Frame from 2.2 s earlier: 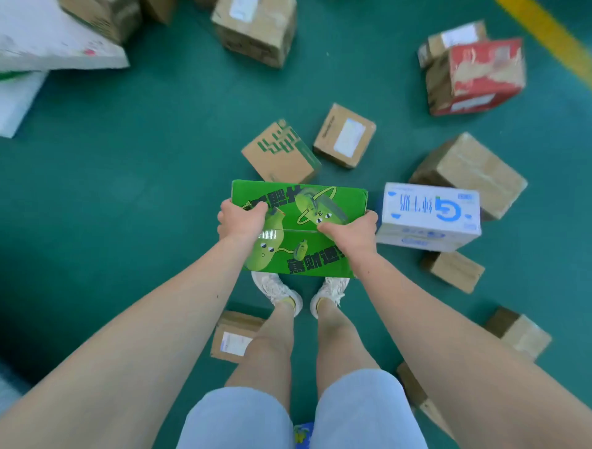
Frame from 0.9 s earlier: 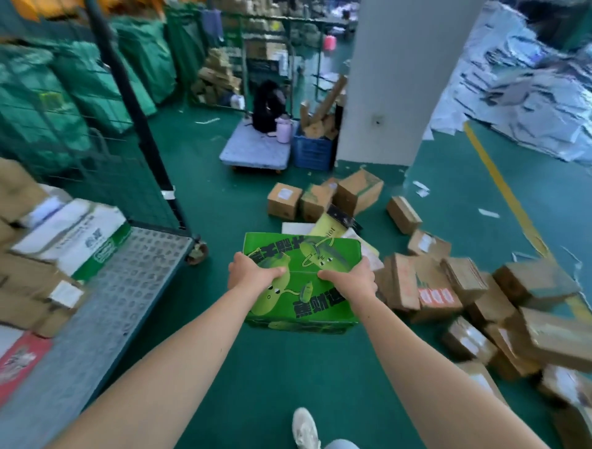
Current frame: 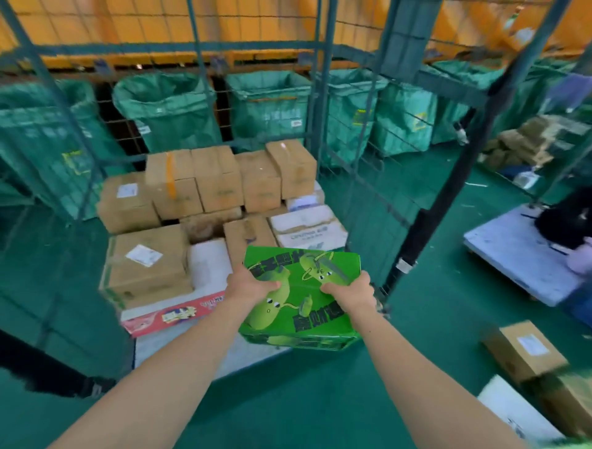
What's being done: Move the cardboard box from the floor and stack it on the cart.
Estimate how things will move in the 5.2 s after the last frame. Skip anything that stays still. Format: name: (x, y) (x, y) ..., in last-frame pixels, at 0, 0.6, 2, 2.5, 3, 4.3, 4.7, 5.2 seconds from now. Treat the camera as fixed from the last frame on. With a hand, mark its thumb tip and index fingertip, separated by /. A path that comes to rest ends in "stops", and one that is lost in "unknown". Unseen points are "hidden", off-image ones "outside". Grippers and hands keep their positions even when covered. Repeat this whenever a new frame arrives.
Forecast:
green box with cartoon fruit print: (301, 296) (207, 231) (195, 216) (199, 217) (197, 215) (190, 188) hidden hidden
left hand: (282, 283)/(252, 270) (199, 247)/(155, 250) (200, 232)/(185, 251) (195, 240)/(183, 252) (194, 236)/(174, 245) (308, 209)/(307, 208) (412, 287)/(414, 282) outside
right hand: (318, 286)/(358, 277) (221, 227)/(242, 205) (189, 207)/(181, 201) (205, 221)/(190, 218) (207, 216)/(192, 216) (330, 224)/(347, 227) (445, 337)/(471, 354) outside

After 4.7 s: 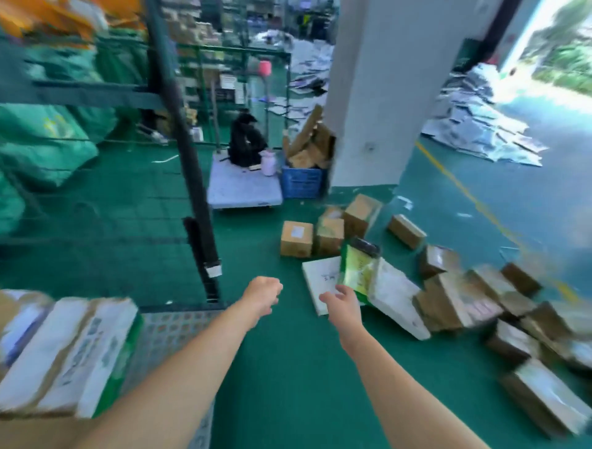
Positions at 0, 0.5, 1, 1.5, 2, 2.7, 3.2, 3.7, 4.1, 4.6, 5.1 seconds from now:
cardboard box with three red fragile stickers: (472, 301) (472, 301) (472, 301) (472, 301) (472, 301) (472, 301) (459, 291) (460, 287) (474, 273) (491, 236) (469, 212)
left hand: (275, 290)/(275, 286) (434, 274)/(440, 274) (506, 262)/(502, 263) (544, 239)/(540, 241) (533, 250)/(531, 251) (492, 303)/(482, 306) (479, 310)/(477, 313) (475, 295)/(471, 307) (476, 271)/(462, 282) (493, 225)/(477, 235) (484, 198)/(466, 210)
right hand: (324, 295)/(335, 285) (488, 301)/(498, 301) (555, 288)/(570, 296) (581, 255)/outside (561, 253)/(562, 255) (499, 298)/(500, 298) (485, 303)/(490, 303) (484, 296)/(491, 298) (491, 267)/(498, 270) (517, 220)/(513, 229) (498, 194)/(497, 195)

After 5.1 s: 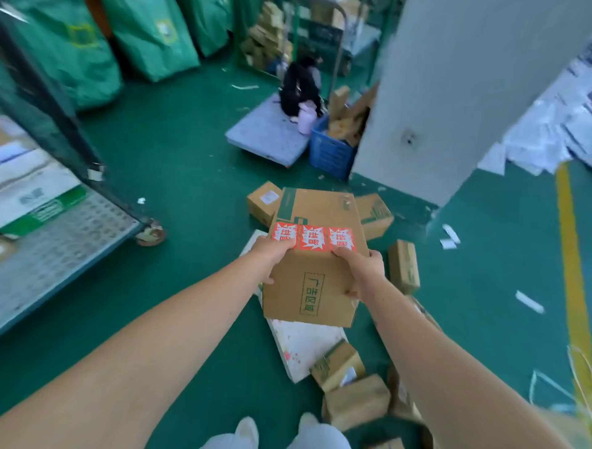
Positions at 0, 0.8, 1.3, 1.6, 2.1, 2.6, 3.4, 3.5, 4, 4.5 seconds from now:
cardboard box with three red fragile stickers: (313, 255) (109, 247) outside outside outside outside outside outside outside outside
left hand: (295, 238)/(276, 242) (59, 245)/(45, 263) outside outside outside outside outside outside outside outside
right hand: (335, 248)/(356, 253) (122, 222)/(159, 209) outside outside outside outside outside outside outside outside

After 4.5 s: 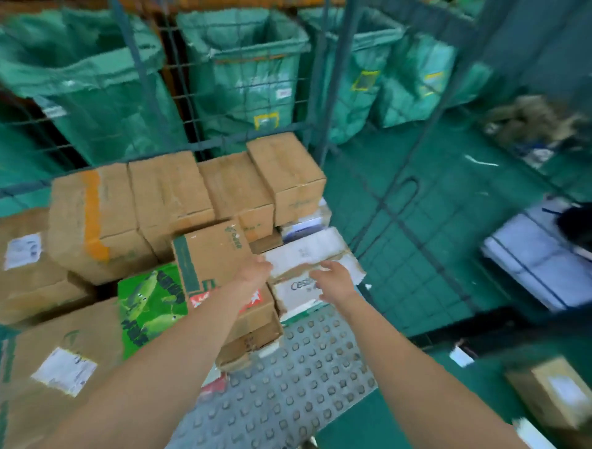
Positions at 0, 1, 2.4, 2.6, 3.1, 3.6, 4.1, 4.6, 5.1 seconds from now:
left hand: (266, 268)/(269, 271) outside outside outside outside outside outside outside outside
right hand: (305, 273)/(318, 266) outside outside outside outside outside outside outside outside

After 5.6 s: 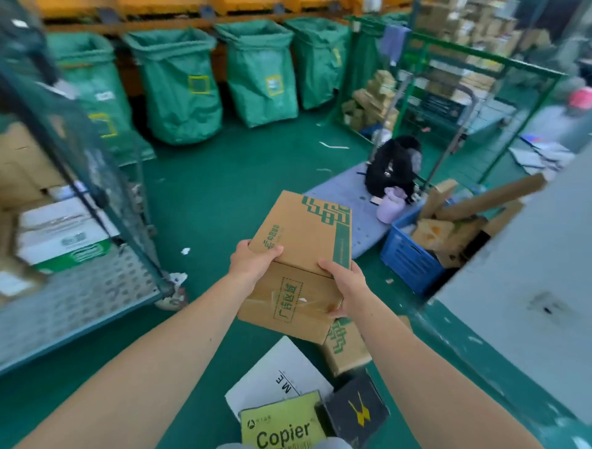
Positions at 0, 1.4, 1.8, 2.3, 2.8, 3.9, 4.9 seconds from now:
China Post cardboard box with green pattern: (298, 265) outside outside outside outside outside outside
left hand: (281, 244)/(258, 242) outside outside outside outside outside outside
right hand: (319, 262)/(335, 262) outside outside outside outside/(4, 177) (5, 188)/(28, 186) outside/(10, 211)

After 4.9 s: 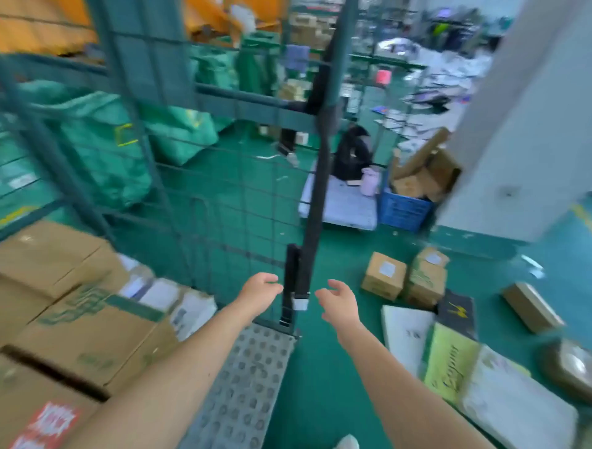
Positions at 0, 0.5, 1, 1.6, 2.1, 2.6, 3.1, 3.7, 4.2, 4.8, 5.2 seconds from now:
left hand: (281, 287)/(277, 278) (494, 352)/(484, 337) outside outside outside outside outside outside outside outside outside
right hand: (319, 293)/(327, 283) (550, 387)/(558, 383) outside outside outside unknown

